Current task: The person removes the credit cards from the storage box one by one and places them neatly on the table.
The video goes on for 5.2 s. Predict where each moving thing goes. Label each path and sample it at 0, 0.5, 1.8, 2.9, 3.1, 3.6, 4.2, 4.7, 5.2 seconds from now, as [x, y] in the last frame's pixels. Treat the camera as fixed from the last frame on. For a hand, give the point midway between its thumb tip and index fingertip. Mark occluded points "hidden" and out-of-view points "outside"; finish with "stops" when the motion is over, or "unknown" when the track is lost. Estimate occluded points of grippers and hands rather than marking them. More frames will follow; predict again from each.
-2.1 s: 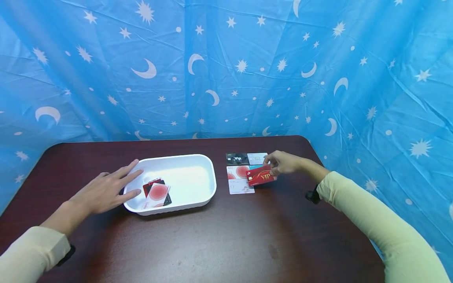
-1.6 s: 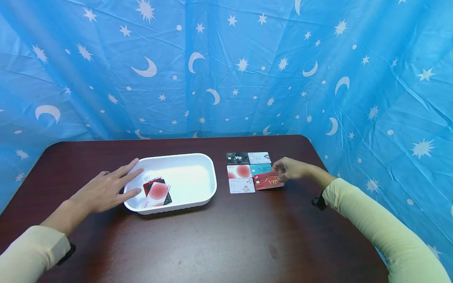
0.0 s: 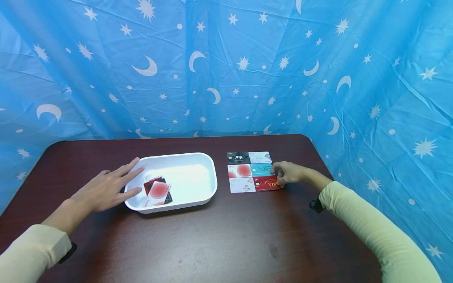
right hand: [269, 180] [267, 174] [195, 153] [158, 175] [155, 180] [148, 185] [150, 183] [153, 181] [155, 181]

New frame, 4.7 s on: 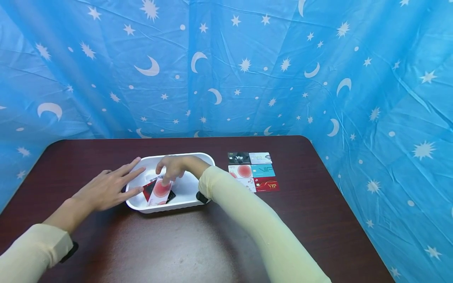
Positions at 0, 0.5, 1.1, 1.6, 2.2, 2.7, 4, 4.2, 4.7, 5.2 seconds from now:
white card with pink circles: [161, 193] [160, 192] [165, 193] [182, 188] [207, 181] [240, 178] [249, 200] stops
right hand: [154, 181] [156, 181] [162, 183] [185, 176] [212, 172] [245, 173] [251, 195] stops

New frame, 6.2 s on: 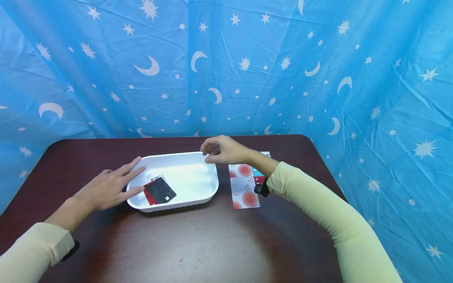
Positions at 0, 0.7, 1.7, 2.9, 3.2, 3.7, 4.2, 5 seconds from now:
black card: [160, 190] [160, 190] [160, 190] [164, 193] [164, 192] [165, 191] [165, 191] [179, 190]
right hand: [198, 158] [168, 169] [150, 183] [154, 187] [156, 185] [156, 182] [156, 179] [175, 176]

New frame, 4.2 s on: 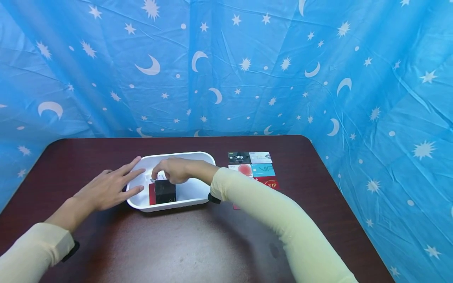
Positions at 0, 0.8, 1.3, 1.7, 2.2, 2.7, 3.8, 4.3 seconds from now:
black card: [166, 191] [179, 190] [193, 181] [213, 173] [240, 178] [257, 186] [272, 197] [273, 198]
right hand: [156, 179] [175, 176] [196, 169] [219, 163] [243, 169] [261, 179] [276, 191] [276, 193]

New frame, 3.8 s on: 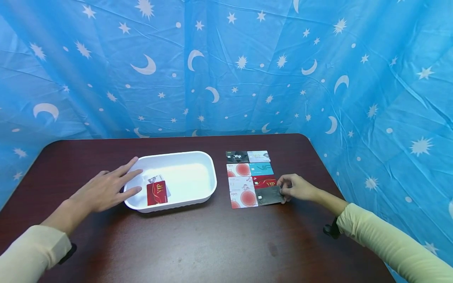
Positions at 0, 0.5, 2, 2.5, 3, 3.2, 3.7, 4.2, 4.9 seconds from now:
right hand: [274, 190] [274, 192] [261, 164] [227, 144] [194, 155] [184, 160] [166, 170] [153, 177] [146, 186]

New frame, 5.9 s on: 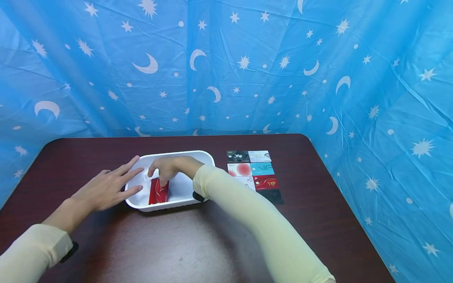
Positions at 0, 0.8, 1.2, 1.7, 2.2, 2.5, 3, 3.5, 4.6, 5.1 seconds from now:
red VIP card: [159, 191] [166, 190] [173, 188] [190, 184] [201, 182] [217, 185] [235, 191] [247, 203] [249, 216] [248, 216]
right hand: [149, 182] [160, 182] [170, 182] [188, 176] [204, 173] [219, 176] [238, 183] [249, 194] [253, 209] [252, 210]

